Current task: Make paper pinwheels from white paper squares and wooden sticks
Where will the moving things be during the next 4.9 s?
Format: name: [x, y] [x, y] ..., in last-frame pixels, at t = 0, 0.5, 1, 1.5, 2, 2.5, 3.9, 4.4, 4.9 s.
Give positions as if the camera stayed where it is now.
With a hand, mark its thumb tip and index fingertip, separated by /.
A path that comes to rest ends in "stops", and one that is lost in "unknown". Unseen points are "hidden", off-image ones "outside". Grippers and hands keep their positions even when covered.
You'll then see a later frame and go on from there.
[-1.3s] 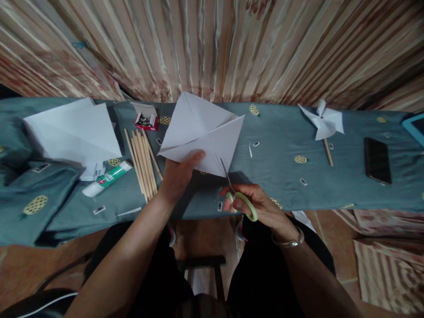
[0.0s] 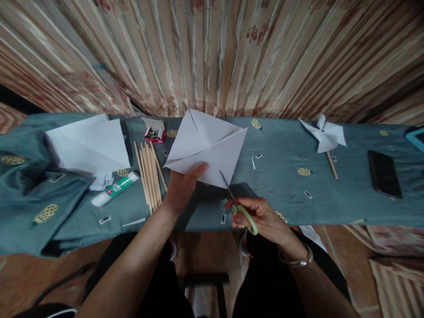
white paper square with diagonal slits: [207, 148] [213, 153] [213, 153] [212, 152] [215, 155] stops
left hand: [208, 164]/[201, 154] [213, 167]/[206, 155] [213, 169]/[206, 156] [213, 168]/[207, 158] [215, 170]/[208, 158] [216, 171]/[208, 158] stops
right hand: [229, 219]/[225, 212] [230, 216]/[226, 213] [230, 216]/[225, 212] [229, 218]/[226, 212] [229, 217]/[226, 211] [229, 218]/[226, 210] [228, 221]/[233, 216] [227, 219]/[226, 210] [225, 217]/[225, 210]

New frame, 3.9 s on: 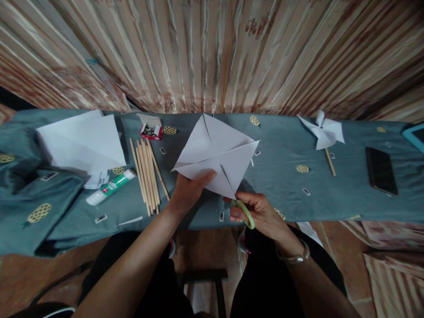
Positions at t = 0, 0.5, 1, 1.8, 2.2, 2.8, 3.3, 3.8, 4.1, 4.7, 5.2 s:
white paper square with diagonal slits: [215, 155] [214, 156] [213, 155] [214, 158] [214, 158] [207, 151] [216, 163] [217, 168] stops
green-handled scissors: [236, 200] [235, 199] [234, 198] [235, 198] [235, 198] [243, 212] [288, 178] [282, 170] [278, 163] [283, 167] [283, 167]
left hand: [217, 172]/[209, 156] [216, 173]/[209, 157] [216, 171]/[207, 156] [217, 174]/[210, 158] [217, 173]/[210, 158] [209, 166]/[201, 150] [219, 175]/[212, 160] [204, 172]/[198, 148] [221, 184]/[228, 175] stops
right hand: [226, 218]/[231, 214] [225, 217]/[224, 208] [223, 215]/[223, 207] [224, 214]/[227, 210] [223, 216]/[227, 211] [235, 230]/[231, 212] [278, 183]/[289, 174] [284, 178]/[291, 172] [281, 171]/[286, 167] [247, 164]/[266, 145] [228, 163]/[247, 144]

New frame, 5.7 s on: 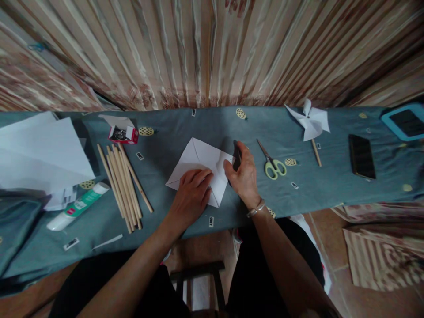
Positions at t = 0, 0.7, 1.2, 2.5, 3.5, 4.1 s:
green and white glue stick: [81, 205] [81, 205] [81, 205] [187, 192] [234, 163] [219, 163]
white glue stick cap: [56, 223] [56, 223] [56, 223] [177, 221] [165, 167] [165, 165]
left hand: [209, 188]/[214, 176] [209, 189]/[215, 177] [197, 185]/[200, 169] [189, 214]/[190, 204] [167, 172]/[169, 160] [164, 170]/[172, 158]
right hand: [227, 161]/[237, 142] [239, 158]/[241, 144] [233, 162]/[240, 146] [217, 190]/[210, 175] [229, 164]/[225, 164] [207, 171]/[209, 164]

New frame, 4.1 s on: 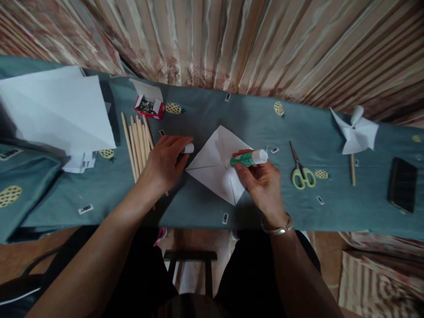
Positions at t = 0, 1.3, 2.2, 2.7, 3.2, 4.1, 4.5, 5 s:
green and white glue stick: [248, 158] [246, 153] [245, 156] [247, 155] [237, 162] [246, 159] [274, 156] [263, 168]
left hand: [186, 153]/[196, 142] [225, 193]/[232, 175] [224, 193]/[232, 175] [225, 195]/[232, 174] [225, 192]/[231, 174] [225, 193]/[233, 173] [215, 180]/[221, 161] [187, 160]/[190, 149]
right hand: [235, 164]/[237, 157] [234, 158]/[237, 156] [234, 160]/[237, 163] [234, 161]/[237, 158] [229, 169]/[229, 157] [238, 164]/[235, 158] [276, 155]/[270, 151] [266, 171]/[265, 166]

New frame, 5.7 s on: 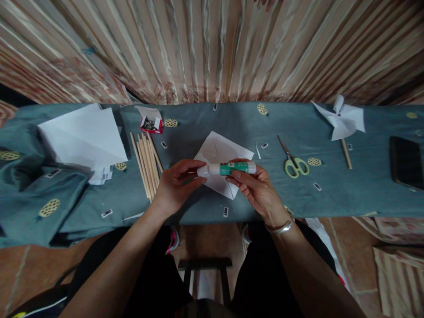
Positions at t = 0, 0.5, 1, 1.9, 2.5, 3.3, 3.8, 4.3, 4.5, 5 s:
green and white glue stick: [233, 168] [227, 174] [215, 183] [125, 176] stops
white glue stick cap: [203, 170] [205, 177] [194, 188] [147, 191] [118, 193] stops
left hand: [207, 181]/[204, 167] [208, 185]/[208, 172] [205, 194]/[204, 184] [125, 188]/[115, 189] [215, 191]/[218, 185] [216, 183]/[217, 185] [215, 182]/[221, 178] stops
right hand: [232, 171]/[234, 164] [226, 177]/[226, 170] [212, 189]/[212, 181] [239, 172]/[232, 169] [243, 180]/[229, 175] [229, 180]/[227, 177] [227, 173]/[225, 175] [227, 171]/[226, 173] [229, 171]/[224, 169] [230, 172]/[217, 164]

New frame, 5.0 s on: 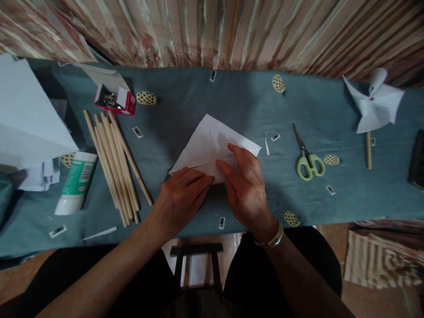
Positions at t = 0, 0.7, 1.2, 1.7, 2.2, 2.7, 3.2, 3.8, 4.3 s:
white paper square with diagonal slits: [215, 157] [214, 157] [217, 159] [217, 168] [216, 167] [214, 166] stops
left hand: [209, 185]/[215, 182] [206, 185]/[213, 180] [194, 178]/[205, 175] [217, 208]/[216, 199] [211, 201]/[214, 199] [214, 206]/[220, 193] [211, 208]/[217, 199] stops
right hand: [230, 174]/[213, 164] [230, 175]/[214, 165] [250, 159]/[252, 141] [247, 176]/[250, 164] [250, 189]/[231, 180] [226, 178]/[222, 178] [222, 177]/[216, 179] stops

